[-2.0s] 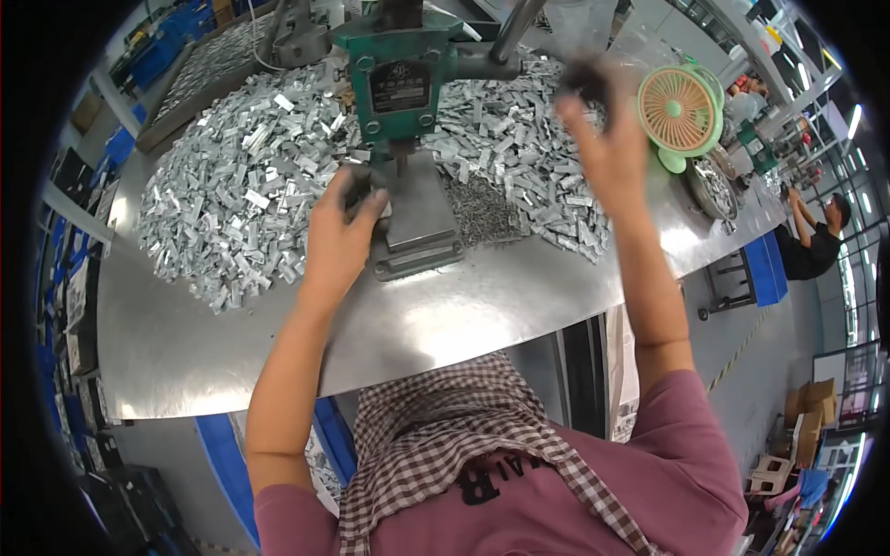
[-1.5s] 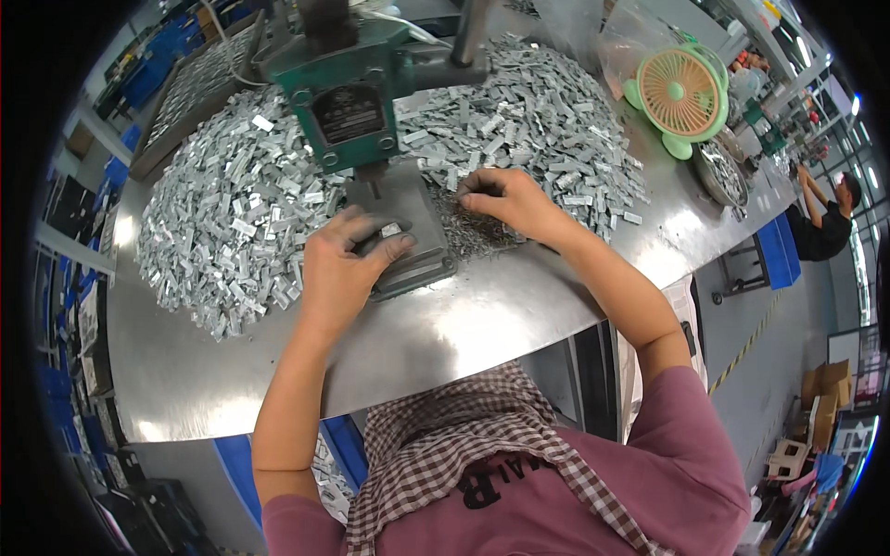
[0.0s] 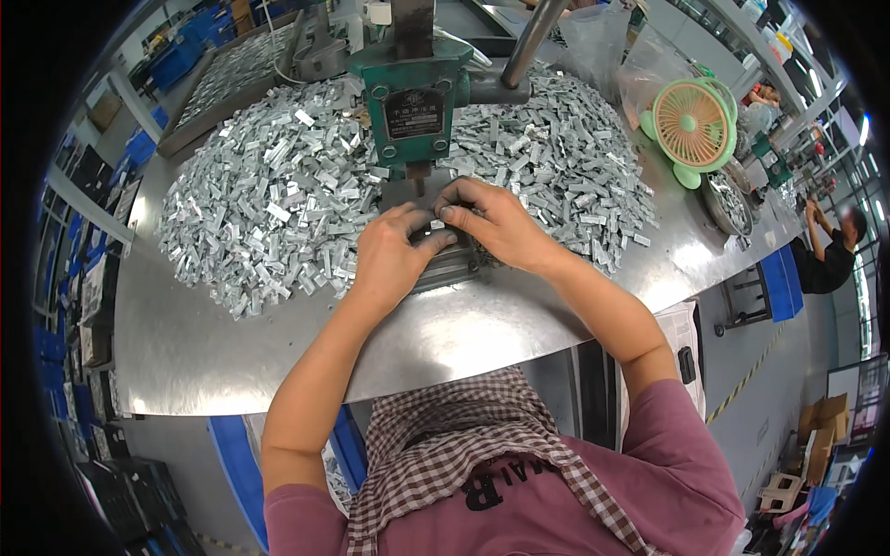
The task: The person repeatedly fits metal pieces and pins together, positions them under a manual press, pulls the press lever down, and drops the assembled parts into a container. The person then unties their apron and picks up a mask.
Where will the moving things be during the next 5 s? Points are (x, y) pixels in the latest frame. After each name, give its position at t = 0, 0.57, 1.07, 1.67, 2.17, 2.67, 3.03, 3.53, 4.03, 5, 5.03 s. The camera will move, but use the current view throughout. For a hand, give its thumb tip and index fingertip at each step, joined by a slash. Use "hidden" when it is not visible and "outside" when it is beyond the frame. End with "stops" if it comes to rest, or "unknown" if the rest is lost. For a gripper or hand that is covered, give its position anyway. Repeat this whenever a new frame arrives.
press lever with red ball knob: (533, 39) (533, 39) (610, 69) (525, 60) (514, 60) stops
small silver metal assembly: hidden (420, 208) (405, 212) (240, 371) stops
small silver metal channel piece: hidden hidden hidden hidden (343, 238) (428, 287) (436, 286) (442, 284) (431, 275) (441, 218) (441, 217)
small flat silver metal piece: hidden hidden hidden hidden hidden (540, 274) (514, 282) (455, 294) (434, 278) hidden hidden
right hand: (445, 212)/(443, 204) (490, 207)/(481, 165) (630, 16)/outside outside (531, 178)/(520, 169) (551, 283)/(538, 267) (520, 293)/(517, 270) (467, 298)/(462, 276) (502, 240)/(500, 218) (456, 213)/(454, 201) (458, 213)/(456, 202)

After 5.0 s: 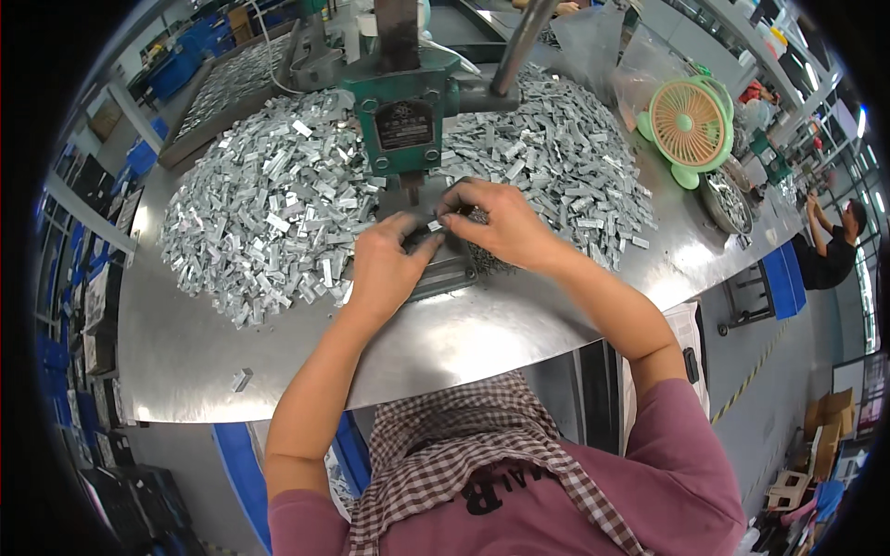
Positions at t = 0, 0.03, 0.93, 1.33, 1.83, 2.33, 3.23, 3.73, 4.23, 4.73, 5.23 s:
press lever with red ball knob: (523, 42) (523, 42) (576, 47) (509, 55) stops
small silver metal channel piece: (434, 227) (434, 226) (400, 212) (391, 223) (431, 229) stops
left hand: (436, 239)/(426, 221) (439, 239)/(429, 220) (413, 222)/(399, 214) (389, 226)/(381, 203) (435, 245)/(421, 235) (436, 243)/(425, 229) (438, 246)/(424, 229) stops
right hand: (448, 221)/(446, 209) (450, 221)/(448, 210) (506, 50)/outside (528, 143)/(531, 126) (486, 215)/(483, 207) (489, 222)/(486, 213) (441, 220)/(429, 215) (445, 222)/(436, 215) stops

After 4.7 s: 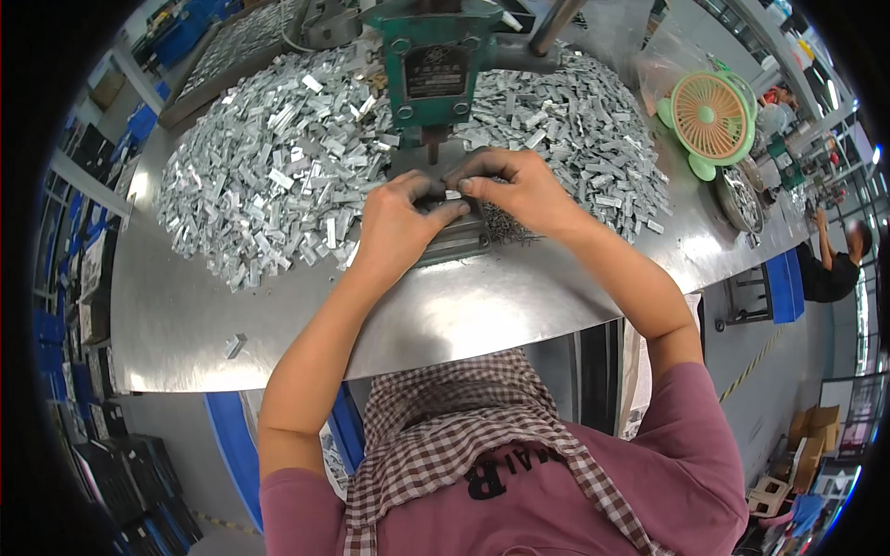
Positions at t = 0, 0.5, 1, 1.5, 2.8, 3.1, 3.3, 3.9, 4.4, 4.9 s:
small silver metal channel piece: (452, 195) (452, 194) (445, 192) (450, 195) (388, 199) (268, 300) (220, 352) stops
small silver metal channel piece: hidden hidden hidden hidden hidden hidden hidden (409, 265) (418, 274) (443, 258)
small flat silver metal piece: hidden hidden hidden hidden hidden hidden hidden hidden (503, 277) (454, 269)
left hand: (455, 211)/(437, 196) (458, 211)/(438, 197) (452, 204)/(435, 193) (453, 209)/(437, 196) (401, 210)/(390, 193) (301, 290)/(295, 280) (344, 259)/(336, 246) (407, 274)/(403, 259) (427, 271)/(425, 255) (451, 273)/(445, 239)

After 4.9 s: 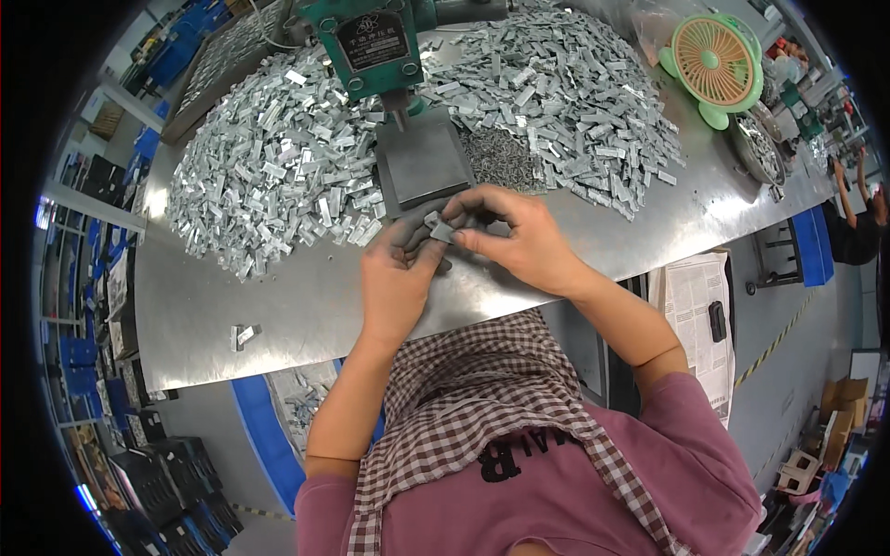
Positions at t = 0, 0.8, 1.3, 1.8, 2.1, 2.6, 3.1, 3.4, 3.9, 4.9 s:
small silver metal channel piece: (435, 224) (427, 158) (426, 154) (434, 156) (432, 156) (429, 152) (427, 151) (430, 152) (428, 153) (398, 139)
left hand: (444, 238)/(436, 205) (426, 172)/(420, 156) (427, 168)/(421, 151) (435, 168)/(425, 152) (433, 169)/(424, 155) (432, 165)/(422, 150) (431, 163)/(421, 151) (432, 164)/(422, 151) (431, 166)/(423, 152) (400, 148)/(377, 123)
right hand: (461, 241)/(454, 215) (495, 158)/(492, 146) (498, 138)/(488, 138) (446, 145)/(443, 137) (443, 145)/(442, 136) (447, 146)/(443, 136) (442, 148)/(438, 137) (436, 142)/(429, 141) (441, 144)/(433, 138) outside

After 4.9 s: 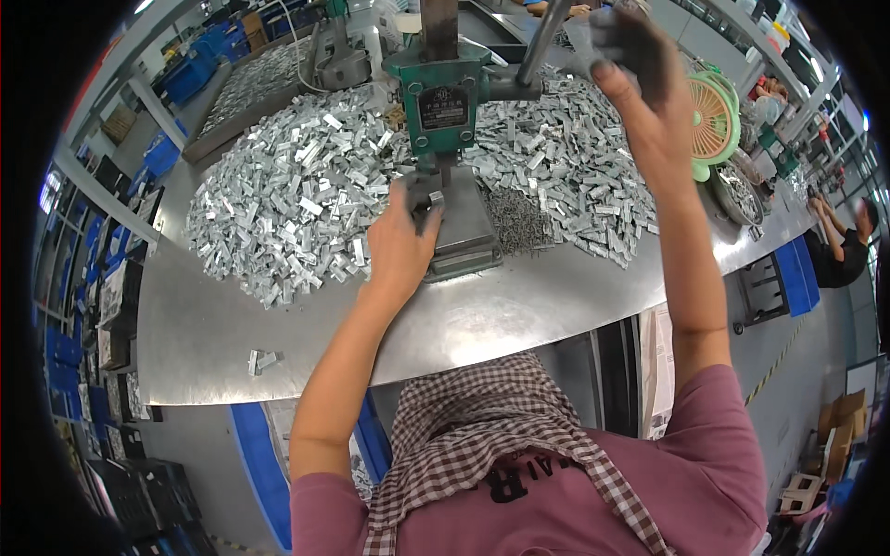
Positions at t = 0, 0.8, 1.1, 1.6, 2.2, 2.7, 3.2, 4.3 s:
press lever with red ball knob: (544, 38) (544, 38) (544, 38) (544, 38) (544, 38) (550, 38) (551, 64) (539, 70)
small silver metal channel piece: (435, 197) (471, 224) (468, 222) (468, 224) (454, 224) (443, 200) hidden (264, 342)
left hand: (437, 206)/(417, 181) (481, 239)/(461, 218) (473, 236)/(457, 224) (476, 240)/(460, 224) (469, 235)/(451, 221) (456, 213)/(433, 205) (340, 295)/(333, 284) (412, 275)/(408, 262)
right hand: (587, 80)/(600, 47) (516, 207)/(524, 207) (493, 205)/(489, 204) (482, 220)/(475, 205) (486, 230)/(471, 212) (594, 6)/outside outside (544, 268)/(528, 258)

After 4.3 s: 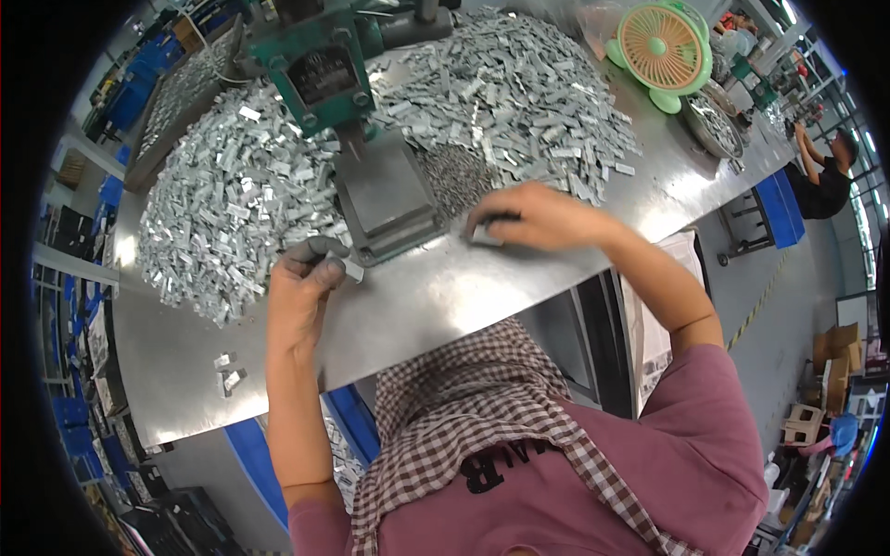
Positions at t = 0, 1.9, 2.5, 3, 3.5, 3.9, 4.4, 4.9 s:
small silver metal channel piece: (348, 267) (417, 240) (402, 247) (386, 215) (388, 183) (396, 188) stops
small flat silver metal piece: (485, 236) hidden (413, 255) hidden hidden hidden hidden hidden
left hand: (342, 263)/(339, 246) (414, 236)/(415, 224) (405, 258)/(404, 235) (385, 223)/(383, 205) (392, 198)/(385, 182) stops
right hand: (494, 225)/(475, 216) (476, 210)/(474, 194) (428, 253)/(427, 234) (477, 193)/(476, 179) (452, 181)/(445, 174) (447, 181)/(439, 178) (454, 172)/(450, 162) (415, 162)/(414, 155)

